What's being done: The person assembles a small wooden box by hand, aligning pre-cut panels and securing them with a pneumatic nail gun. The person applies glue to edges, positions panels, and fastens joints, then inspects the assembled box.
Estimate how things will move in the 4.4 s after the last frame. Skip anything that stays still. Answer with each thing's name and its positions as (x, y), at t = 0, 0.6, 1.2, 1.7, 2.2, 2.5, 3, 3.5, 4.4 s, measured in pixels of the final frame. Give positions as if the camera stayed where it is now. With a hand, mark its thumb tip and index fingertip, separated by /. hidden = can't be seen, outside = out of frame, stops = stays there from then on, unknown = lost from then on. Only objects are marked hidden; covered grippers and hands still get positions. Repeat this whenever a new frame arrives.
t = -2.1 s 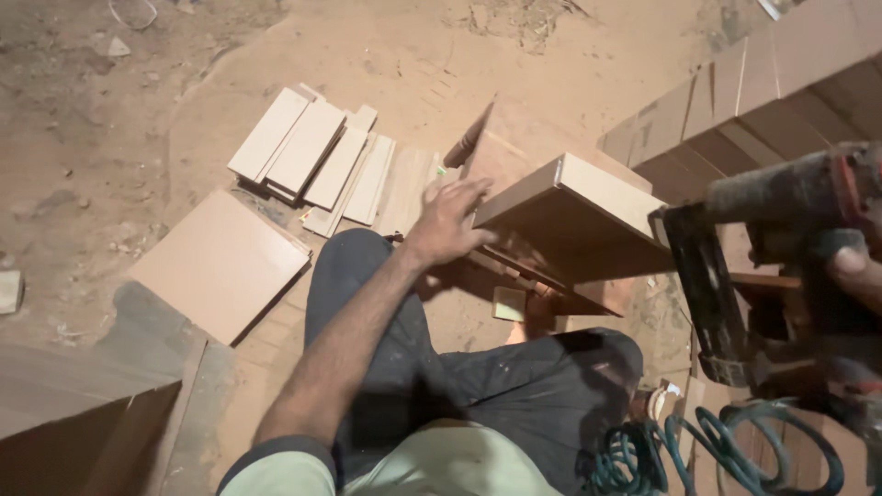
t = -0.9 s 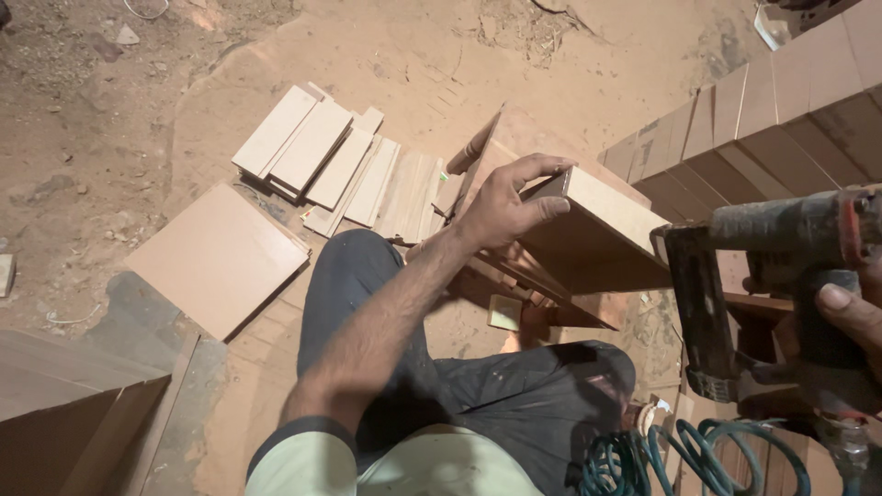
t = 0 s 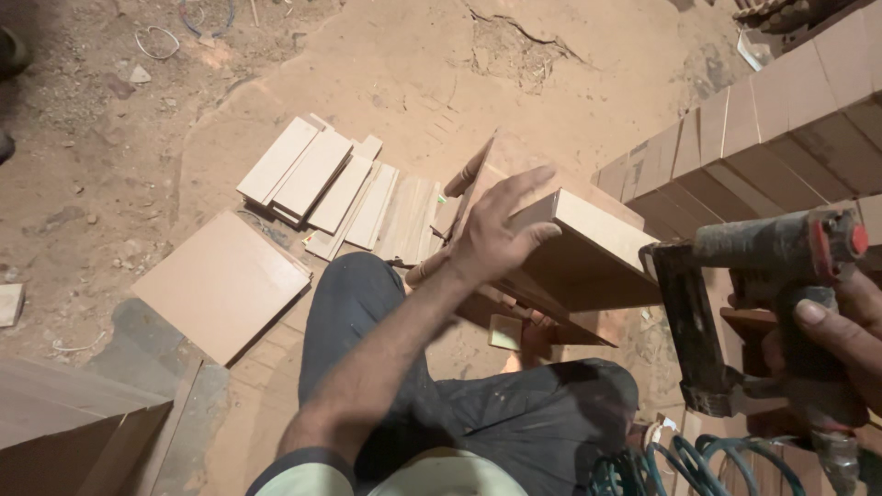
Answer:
shallow wooden box: (582, 251) (585, 257) (567, 261) (571, 263) (571, 259) (587, 251) (546, 251) (529, 235) (501, 317)
gray and red pneumatic nail gun: (765, 289) (728, 242) (693, 228) (691, 234) (683, 243) (693, 360) (595, 470) (573, 450) (573, 450)
left hand: (557, 230)/(546, 184) (556, 229)/(549, 159) (555, 232)/(550, 165) (554, 237)/(546, 161) (551, 229)/(540, 154) (529, 233)/(514, 154) (467, 253)/(480, 199) (465, 242)/(479, 191) (452, 306)/(456, 285)
right hand: (792, 310)/(769, 280) (770, 242)/(741, 209) (739, 217)/(705, 188) (730, 234)/(696, 205) (705, 249)/(674, 211) (713, 396)/(689, 336) (607, 447)/(587, 448) (581, 324)/(600, 289) (564, 402)/(533, 419)

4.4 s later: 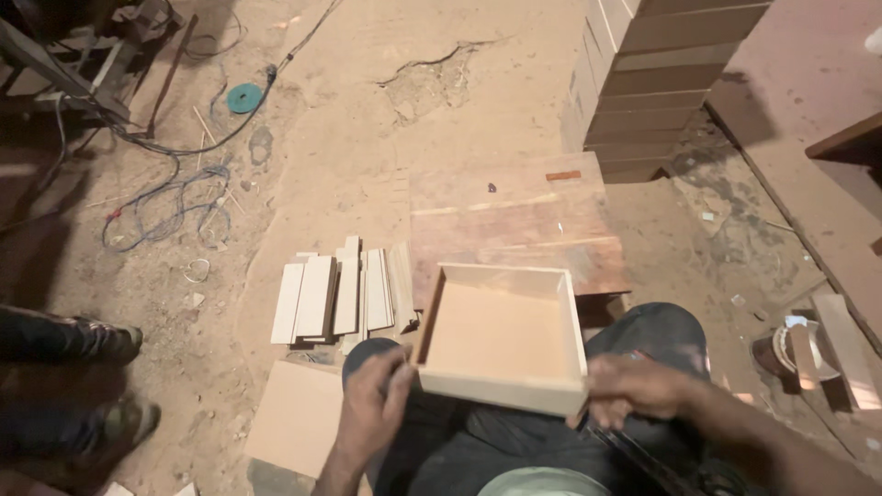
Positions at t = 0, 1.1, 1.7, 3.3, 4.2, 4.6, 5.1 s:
shallow wooden box: (499, 335) (465, 244) (469, 241) (483, 222) (507, 244) stops
gray and red pneumatic nail gun: (637, 419) (637, 419) (637, 419) hidden (704, 180) (709, 182) (713, 187)
left hand: (409, 367)/(407, 347) (571, 248)/(585, 169) (559, 248)/(568, 160) (618, 222)/(620, 135) (568, 224)/(603, 182) (570, 226)/(603, 186) (571, 226)/(604, 197)
right hand: (582, 382)/(573, 413) (561, 261)/(570, 202) (554, 261)/(568, 199) (616, 267)/(609, 256) (713, 168)/(694, 149) (713, 175)/(697, 157) (714, 191)/(704, 173)

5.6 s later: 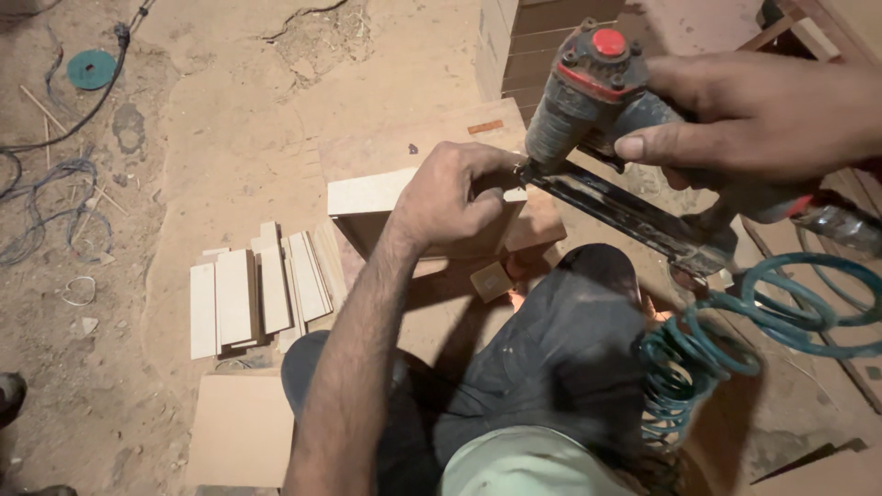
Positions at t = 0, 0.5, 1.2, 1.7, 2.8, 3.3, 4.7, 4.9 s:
shallow wooden box: (425, 214) (443, 199) (437, 210) (404, 236) (395, 245) (392, 243) (405, 238) (408, 238)
gray and red pneumatic nail gun: (634, 145) (644, 139) (577, 145) (600, 120) (628, 98) (619, 99) (548, 115) (478, 119)
left hand: (487, 198)/(518, 166) (363, 202)/(317, 151) (419, 226)/(371, 191) (392, 214)/(362, 171) (386, 215)/(379, 212) (384, 215)/(375, 208) (392, 216)/(345, 161) (394, 216)/(346, 163)
right hand: (633, 156)/(611, 126) (643, 142)/(627, 98) (603, 105)/(588, 88) (628, 96)/(620, 84) (648, 93)/(645, 96) (636, 91)/(633, 91) (561, 91)/(540, 68) (492, 86)/(477, 74)

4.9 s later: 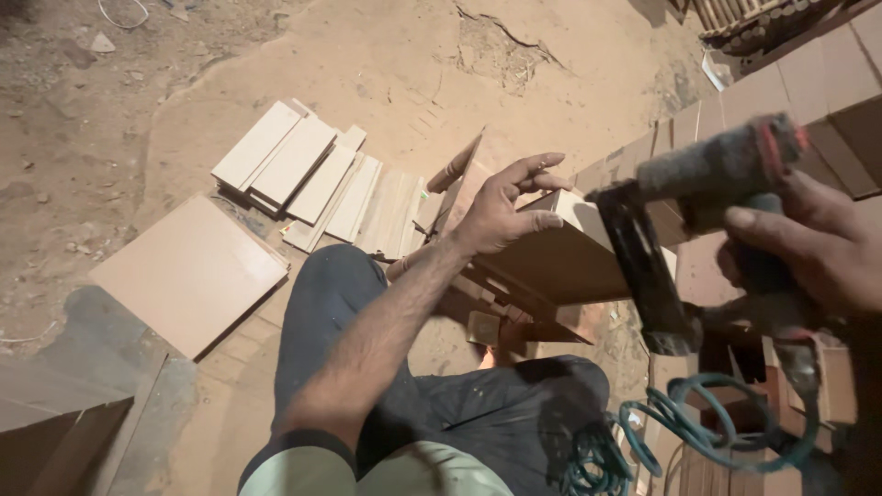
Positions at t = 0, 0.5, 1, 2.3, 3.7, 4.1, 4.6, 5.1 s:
shallow wooden box: (572, 252) (564, 250) (565, 248) (567, 243) (487, 345) (484, 335) (523, 375) (642, 391)
gray and red pneumatic nail gun: (717, 234) (685, 216) (686, 214) (688, 275) (574, 481) (574, 481) (574, 481) hidden
left hand: (557, 225)/(559, 156) (556, 224)/(556, 156) (558, 224)/(557, 156) (561, 212)/(553, 141) (394, 378)/(401, 343) (395, 371)/(398, 339) (471, 388)/(476, 349) (575, 426)/(576, 376)
right hand: (735, 223)/(718, 203) (710, 206)/(693, 186) (709, 215)/(694, 178) (702, 303)/(693, 262) (563, 416)/(558, 387) (530, 409)/(523, 372) (556, 425)/(582, 395) (624, 452)/(653, 435)

